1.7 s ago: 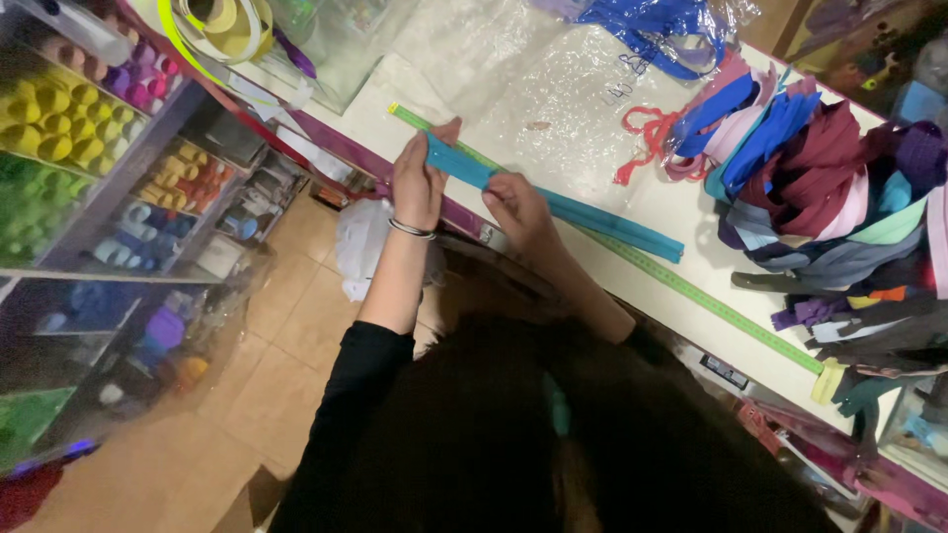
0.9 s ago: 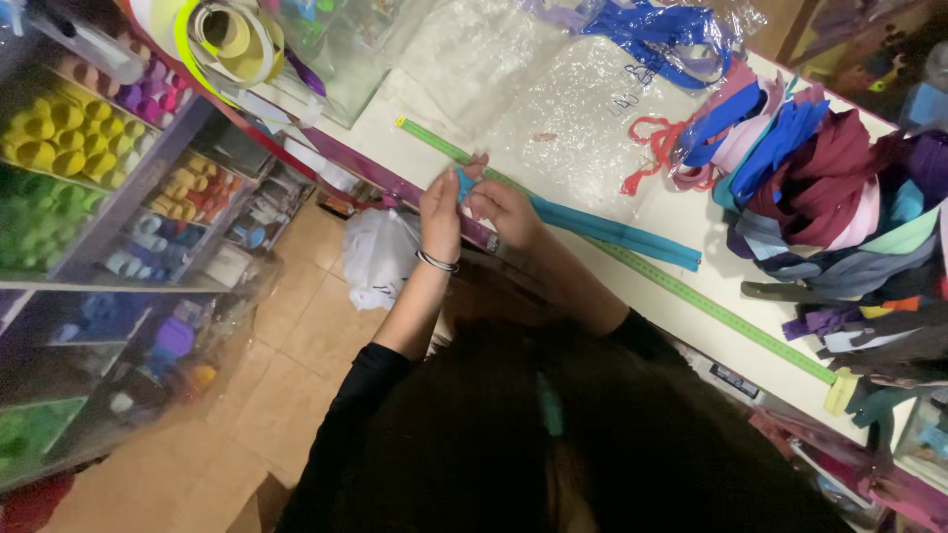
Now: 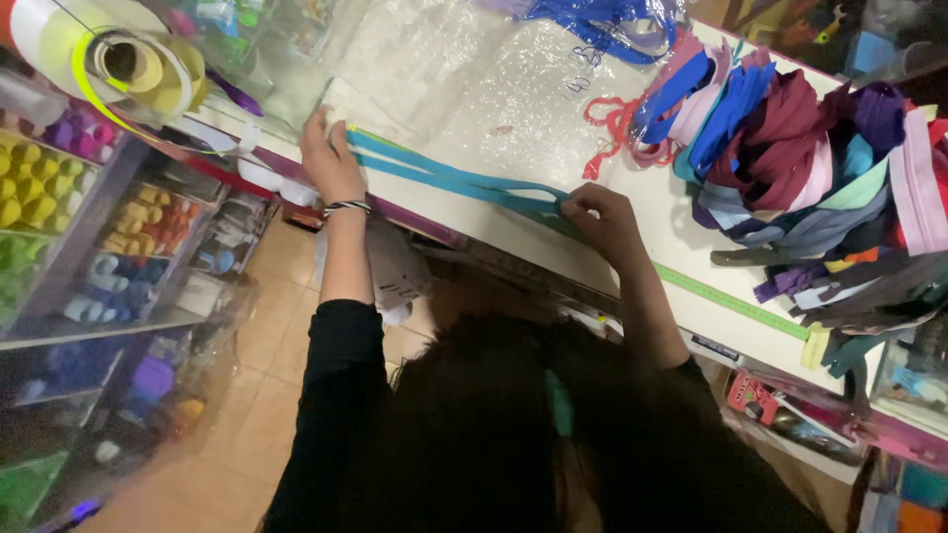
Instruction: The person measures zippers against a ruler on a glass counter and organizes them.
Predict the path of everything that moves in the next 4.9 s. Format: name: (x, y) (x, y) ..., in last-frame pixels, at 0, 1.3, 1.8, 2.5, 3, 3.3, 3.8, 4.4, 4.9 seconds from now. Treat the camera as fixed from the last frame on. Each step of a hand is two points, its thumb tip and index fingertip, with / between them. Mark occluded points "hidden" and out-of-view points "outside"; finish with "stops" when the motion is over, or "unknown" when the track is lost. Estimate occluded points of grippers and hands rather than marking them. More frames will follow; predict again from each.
turquoise zipper: (459, 181) (466, 184) (456, 201) (451, 197) (464, 192) (474, 192) (476, 191) (471, 225) (504, 203)
left hand: (336, 121)/(336, 114) (533, 200)/(529, 200) (385, 164)/(380, 166) (335, 147)/(332, 147) (345, 139)/(347, 137) (357, 132)/(351, 134) (354, 135)/(354, 133) (407, 210)/(409, 203) (487, 195)/(484, 199)
right hand: (563, 209)/(566, 216) (559, 219)/(570, 210) (566, 248)/(569, 241) (571, 245)/(576, 251) (603, 258)/(595, 251) (609, 254)/(605, 250) (608, 254)/(610, 251) (560, 264)/(567, 248) (511, 227)/(514, 225)

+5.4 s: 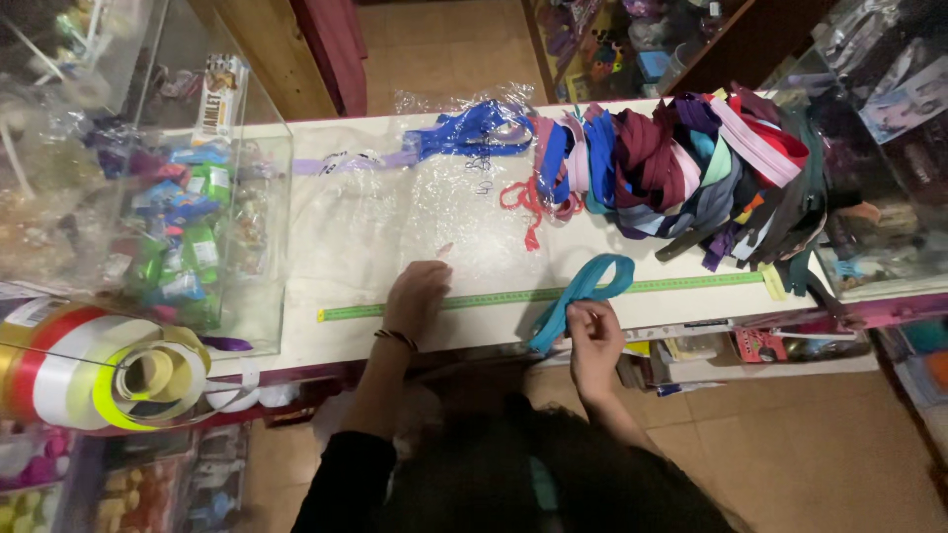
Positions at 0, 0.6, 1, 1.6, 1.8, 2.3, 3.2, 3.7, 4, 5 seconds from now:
turquoise zipper: (584, 293) (515, 304) (521, 307) (463, 194) (464, 146) stops
turquoise zipper: (608, 188) (608, 188) (608, 188) (608, 188) (608, 188) (608, 188) (608, 188) (608, 188) (608, 188) (582, 210)
clear plastic bag marked 40: (467, 192) (477, 193) (471, 192) (469, 193) (469, 191) (476, 196) (440, 202) stops
left hand: (452, 284)/(454, 268) (491, 286)/(475, 288) (483, 265)/(475, 257) (484, 273)/(489, 272) (485, 275)/(490, 274) (464, 287)/(453, 246) (478, 229)/(460, 204) (534, 218)/(540, 202) (585, 231)/(588, 207) (560, 234)/(554, 199)
right hand: (573, 309)/(580, 305) (502, 332)/(505, 318) (513, 328)/(514, 319) (457, 191)/(454, 183) (438, 157)/(436, 145) (470, 224)/(447, 212) (650, 233)/(643, 227) (583, 220)/(581, 186) (570, 234)/(560, 214) (600, 236)/(595, 235)

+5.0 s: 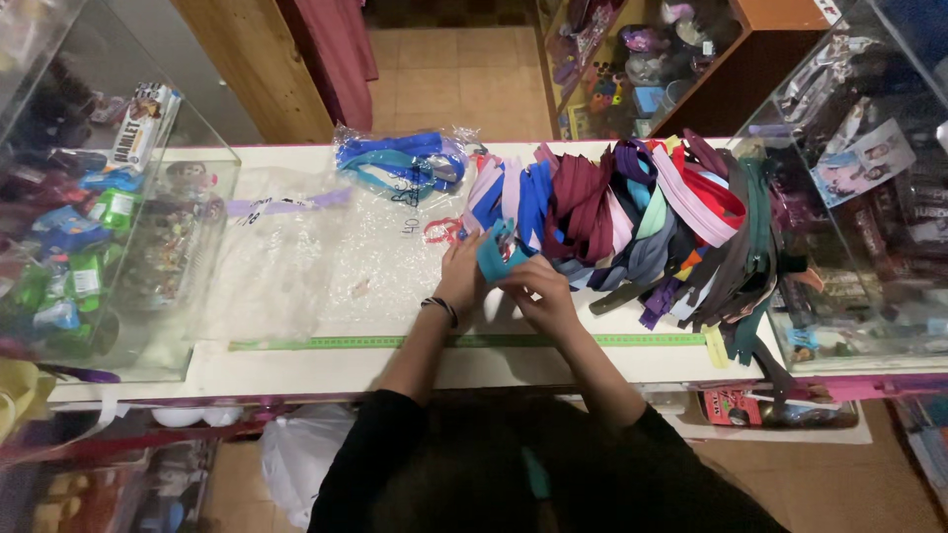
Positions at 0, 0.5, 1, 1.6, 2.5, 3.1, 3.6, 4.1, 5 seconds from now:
turquoise zipper: (496, 252) (438, 295) (336, 374) (368, 376) (439, 376) (416, 367) (341, 345) (365, 323) (357, 327)
left hand: (500, 271)/(495, 235) (439, 271)/(445, 251) (273, 371)/(249, 346) (320, 378)/(244, 415) (359, 375)/(378, 378) (302, 368)/(322, 369) (199, 335)/(218, 323) (352, 320)/(334, 301) (490, 330)/(479, 319)
right hand: (505, 282)/(495, 281) (455, 325)/(454, 329) (445, 359)/(446, 346) (474, 345)/(473, 340) (373, 391)/(387, 398) (408, 364)/(417, 366) (514, 322)/(518, 332) (502, 303)/(507, 315) (495, 324)/(485, 322)

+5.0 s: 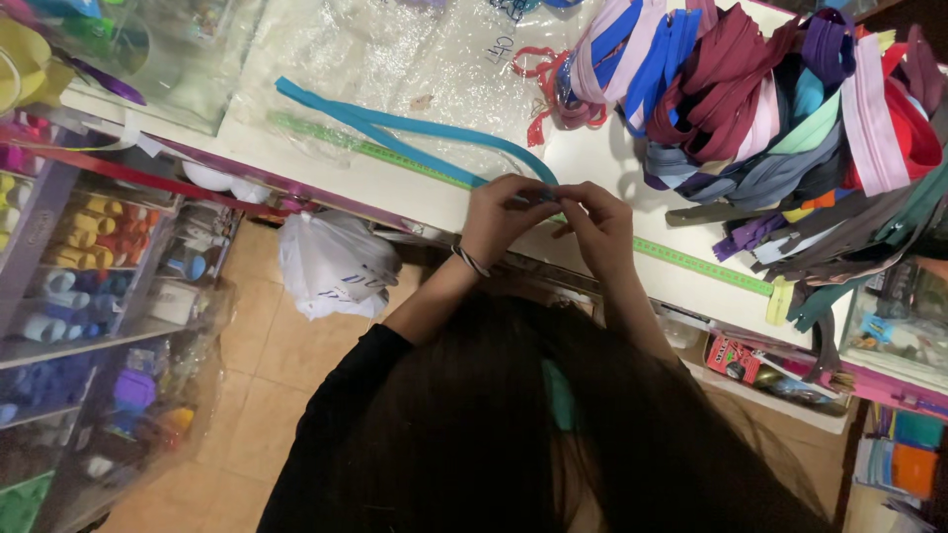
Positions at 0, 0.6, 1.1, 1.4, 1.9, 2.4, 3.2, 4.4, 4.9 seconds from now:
turquoise zipper: (422, 139) (418, 139) (453, 189) (451, 202) (451, 198) (451, 197) (463, 208) (406, 188) (410, 188)
clear plastic bag marked 18 with lilac zipper: (326, 52) (326, 52) (326, 52) (326, 52) (326, 52) (326, 52) outside (337, 6) (337, 6)
left hand: (556, 203)/(548, 186) (538, 190)/(531, 189) (324, 157)/(324, 164) (306, 166)/(305, 174) (320, 162)/(316, 157) (334, 123)/(281, 90) (382, 44)/(344, 17) (299, 169)/(294, 155) (282, 160)/(286, 147)
right hand: (564, 198)/(554, 191) (545, 204)/(552, 200) (601, 229)/(610, 225) (607, 240)/(616, 236) (600, 237)/(604, 241) (598, 219)/(602, 220) (596, 223)/(602, 218) (548, 258)/(545, 241) (550, 249)/(544, 234)

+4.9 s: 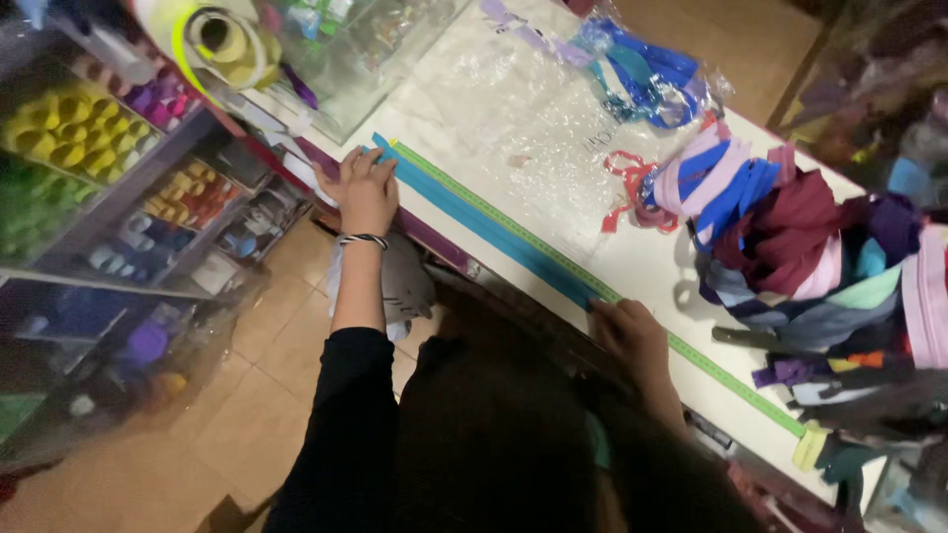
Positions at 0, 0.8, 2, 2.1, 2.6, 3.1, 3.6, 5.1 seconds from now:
turquoise zipper: (489, 228) (489, 215) (550, 248) (558, 262) (550, 292) (504, 232) (563, 144) (614, 94)
clear plastic bag marked 40: (585, 133) (585, 133) (585, 133) (585, 133) (587, 117) (578, 113) (574, 91) (581, 133)
left hand: (390, 174)/(397, 164) (406, 163)/(402, 157) (486, 230)/(500, 218) (488, 195)/(512, 183) (495, 166)/(499, 164) (511, 168)/(498, 158) (509, 129)/(511, 131) (498, 176)/(541, 123)
right hand: (596, 318)/(595, 303) (608, 312)/(602, 304) (515, 255)/(515, 259) (531, 262)/(534, 265) (532, 284)/(539, 292) (470, 237)/(477, 236) (534, 130)/(541, 130) (665, 254)/(691, 239)

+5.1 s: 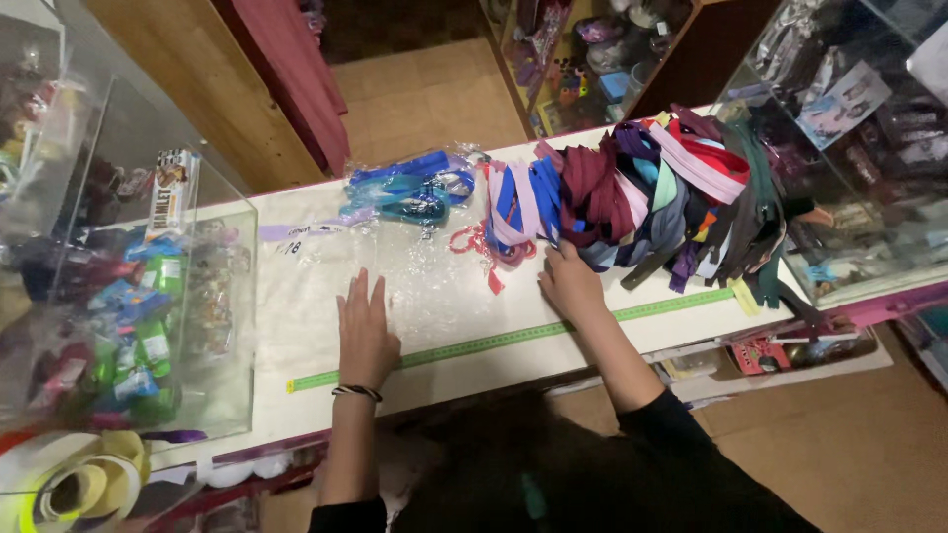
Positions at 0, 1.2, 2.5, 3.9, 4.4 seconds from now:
royal blue zipper: (548, 200) (430, 372) (428, 373) (440, 369) (424, 368)
left hand: (389, 335)/(383, 277) (344, 406)/(333, 417) (311, 401)/(320, 399) (438, 365)/(435, 366) (303, 396)/(300, 401)
right hand: (542, 274)/(546, 250) (550, 345)/(549, 338) (478, 359)/(488, 354) (518, 354)/(517, 350) (539, 345)/(532, 341)

